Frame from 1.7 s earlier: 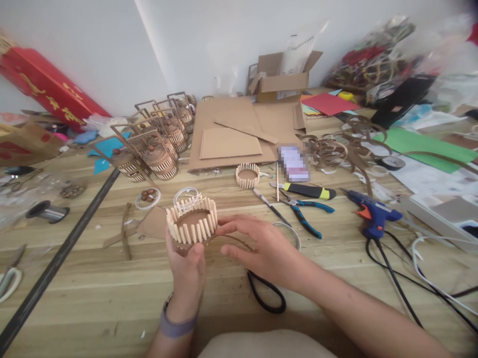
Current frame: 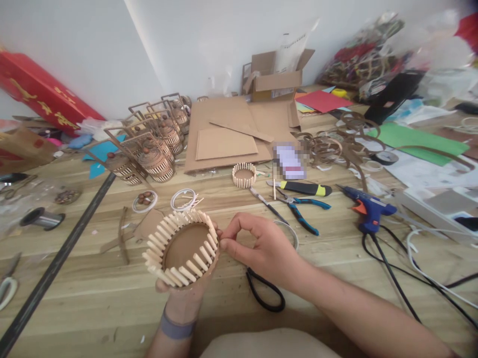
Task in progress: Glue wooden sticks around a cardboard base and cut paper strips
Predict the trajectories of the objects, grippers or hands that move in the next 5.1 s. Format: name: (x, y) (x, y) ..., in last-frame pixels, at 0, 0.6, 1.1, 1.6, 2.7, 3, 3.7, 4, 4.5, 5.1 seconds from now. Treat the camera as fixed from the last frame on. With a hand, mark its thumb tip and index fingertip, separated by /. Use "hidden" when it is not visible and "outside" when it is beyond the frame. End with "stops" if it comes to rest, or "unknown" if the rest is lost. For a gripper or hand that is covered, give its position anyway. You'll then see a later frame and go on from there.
cardboard base ringed with wooden sticks: (183, 249) (189, 245) (188, 241) (191, 240) (194, 233) (196, 225) (215, 231) (220, 229) (220, 216) (225, 210)
right hand: (223, 241)/(226, 249) (230, 234)/(227, 245) (227, 239)/(226, 247) (226, 232)/(226, 238) (221, 235)/(223, 228) (220, 229)/(216, 216) (227, 268)/(208, 213) (237, 253)/(216, 212) (249, 216)/(247, 205) (276, 217)/(268, 218)

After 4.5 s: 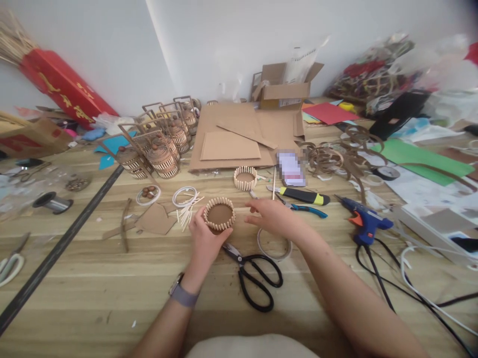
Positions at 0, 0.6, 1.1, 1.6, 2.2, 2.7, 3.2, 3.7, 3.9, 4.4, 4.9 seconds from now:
cardboard base ringed with wooden sticks: (219, 215) (224, 210) (216, 197) stops
black-handled scissors: (254, 274) (254, 274) (254, 274) (254, 266) (219, 238) (222, 240) (222, 237) (206, 235) stops
long brown paper strip: hidden hidden hidden hidden hidden hidden hidden hidden hidden (393, 147) (276, 241)
left hand: (227, 227)/(207, 206) (220, 225)/(221, 210) (213, 206)/(217, 194) (267, 303)/(265, 296) (240, 247)/(243, 234) (231, 244)/(237, 243) (234, 262)/(238, 248) (223, 252)/(219, 250) (223, 254)/(219, 249) (221, 250)/(219, 250) (228, 242)/(227, 215)
right hand: (246, 216)/(245, 207) (273, 220)/(265, 221) (273, 224)/(267, 227) (276, 216)/(271, 217) (276, 217)/(269, 219) (285, 219)/(278, 222) (250, 189)/(246, 182) (270, 172)/(270, 174) (319, 165)/(325, 165) (402, 132)/(387, 144) (280, 216)/(279, 224)

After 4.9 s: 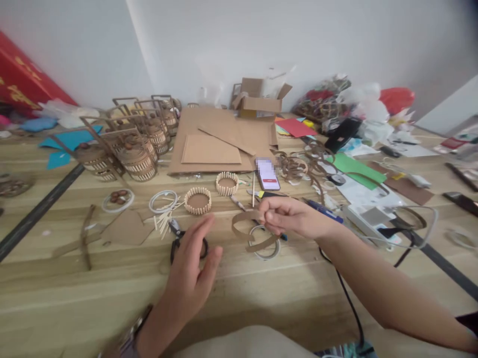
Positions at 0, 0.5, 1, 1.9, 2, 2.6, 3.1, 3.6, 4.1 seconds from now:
thin roll of white tape: (264, 242) (264, 242) (264, 242) (238, 272) (234, 272) (226, 269) (226, 268) (226, 268) (256, 256)
long brown paper strip: (261, 242) (245, 268) (243, 279) (241, 281) (239, 281) (263, 261) (258, 256) (258, 256) (235, 268)
curled brown paper strip: (243, 216) (234, 229) stops
left hand: (215, 247)/(214, 220) (208, 273)/(216, 275) (213, 294)/(223, 287) (219, 291)/(225, 273) (220, 291)/(224, 276) (212, 291)/(217, 298) (215, 287)/(216, 279) (210, 284)/(213, 283) (215, 309)/(219, 292)
right hand: (265, 218)/(263, 226) (272, 264)/(288, 277) (274, 264)/(273, 258) (247, 286)/(246, 293) (241, 286)/(241, 294) (230, 289)/(217, 286) (227, 285)/(218, 280) (226, 285)/(218, 283) (250, 256)/(249, 264)

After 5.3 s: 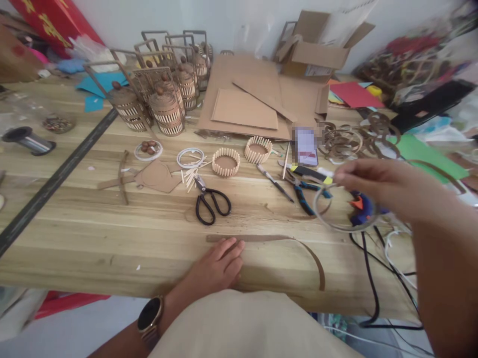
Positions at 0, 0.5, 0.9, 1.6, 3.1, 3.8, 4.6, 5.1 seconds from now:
thin roll of white tape: (344, 206) hidden hidden (245, 259) (243, 256) (242, 256) (276, 247) (290, 241)
long brown paper strip: (276, 238) (277, 237) (277, 236) (273, 244) (268, 242) (267, 242) (275, 234) (273, 233)
curled brown paper strip: (314, 187) hidden hidden (339, 211) stops
left hand: (237, 270)/(237, 262) (237, 270)/(238, 262) (235, 269)/(234, 262) (240, 282)/(240, 255) (222, 272)/(215, 266) (220, 261)/(216, 256) (215, 245)/(224, 234) (218, 243)/(225, 235)

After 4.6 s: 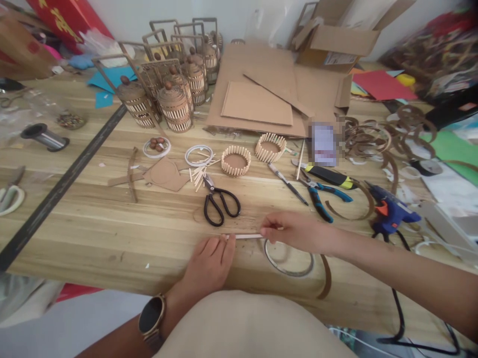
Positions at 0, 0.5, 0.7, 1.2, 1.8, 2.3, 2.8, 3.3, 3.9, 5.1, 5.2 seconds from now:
thin roll of white tape: (289, 255) (304, 248) (306, 251) (307, 257) (307, 260) (305, 260) (304, 259) (296, 260) (301, 261) (328, 283) (331, 284)
long brown paper strip: (288, 241) (286, 238) (286, 238) (287, 239) (285, 240) (275, 239) (273, 239) (268, 241) (272, 243) (265, 246) (265, 247)
left hand: (223, 248)/(232, 237) (227, 246)/(234, 237) (227, 247)/(233, 237) (227, 247)/(234, 238) (227, 247)/(234, 239) (226, 245)/(228, 238) (253, 257)/(261, 248) (267, 243)/(262, 243) (262, 239)/(263, 247) (242, 252)/(254, 246) (241, 252)/(255, 245)
right hand: (260, 231)/(265, 241) (276, 234)/(280, 239) (276, 234)/(283, 240) (273, 235)/(285, 240) (277, 238)/(285, 245) (280, 237)/(289, 248) (278, 238)/(285, 247) (277, 238)/(278, 252) (280, 240)/(286, 254) (297, 258)/(306, 262) (298, 258)/(309, 263)

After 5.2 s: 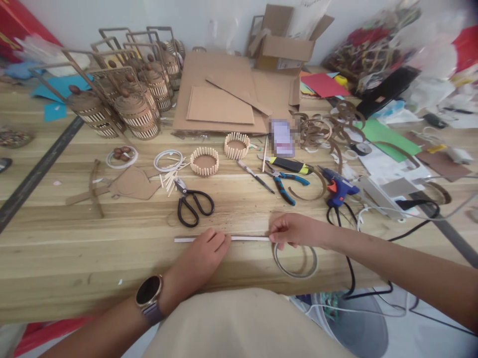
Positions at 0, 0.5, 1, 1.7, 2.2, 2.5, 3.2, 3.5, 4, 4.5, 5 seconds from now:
thin roll of white tape: (295, 258) (297, 256) (298, 254) (280, 245) (282, 246) (283, 243) (291, 242) (292, 242) (287, 235) (299, 223) (290, 163)
long brown paper strip: (240, 238) (240, 238) (240, 238) (210, 241) (209, 241) (209, 241) (208, 242) (208, 241) (204, 237) (252, 224) (229, 148)
left hand: (219, 247)/(232, 238) (219, 247)/(236, 238) (219, 249)/(234, 238) (236, 248)/(242, 244) (233, 249)/(241, 248) (234, 248)/(241, 249) (235, 245)/(249, 236) (235, 244)/(249, 236) (248, 235)/(249, 234) (226, 227)/(225, 233) (183, 143)/(183, 152)
right hand: (267, 241)/(277, 244) (269, 239)/(277, 247) (272, 238)/(279, 247) (256, 235)/(263, 245) (261, 235)/(263, 243) (263, 233)/(268, 241) (267, 232)/(276, 242) (271, 233)/(280, 242) (266, 230)/(268, 233) (284, 218)/(286, 225) (281, 152)/(281, 159)

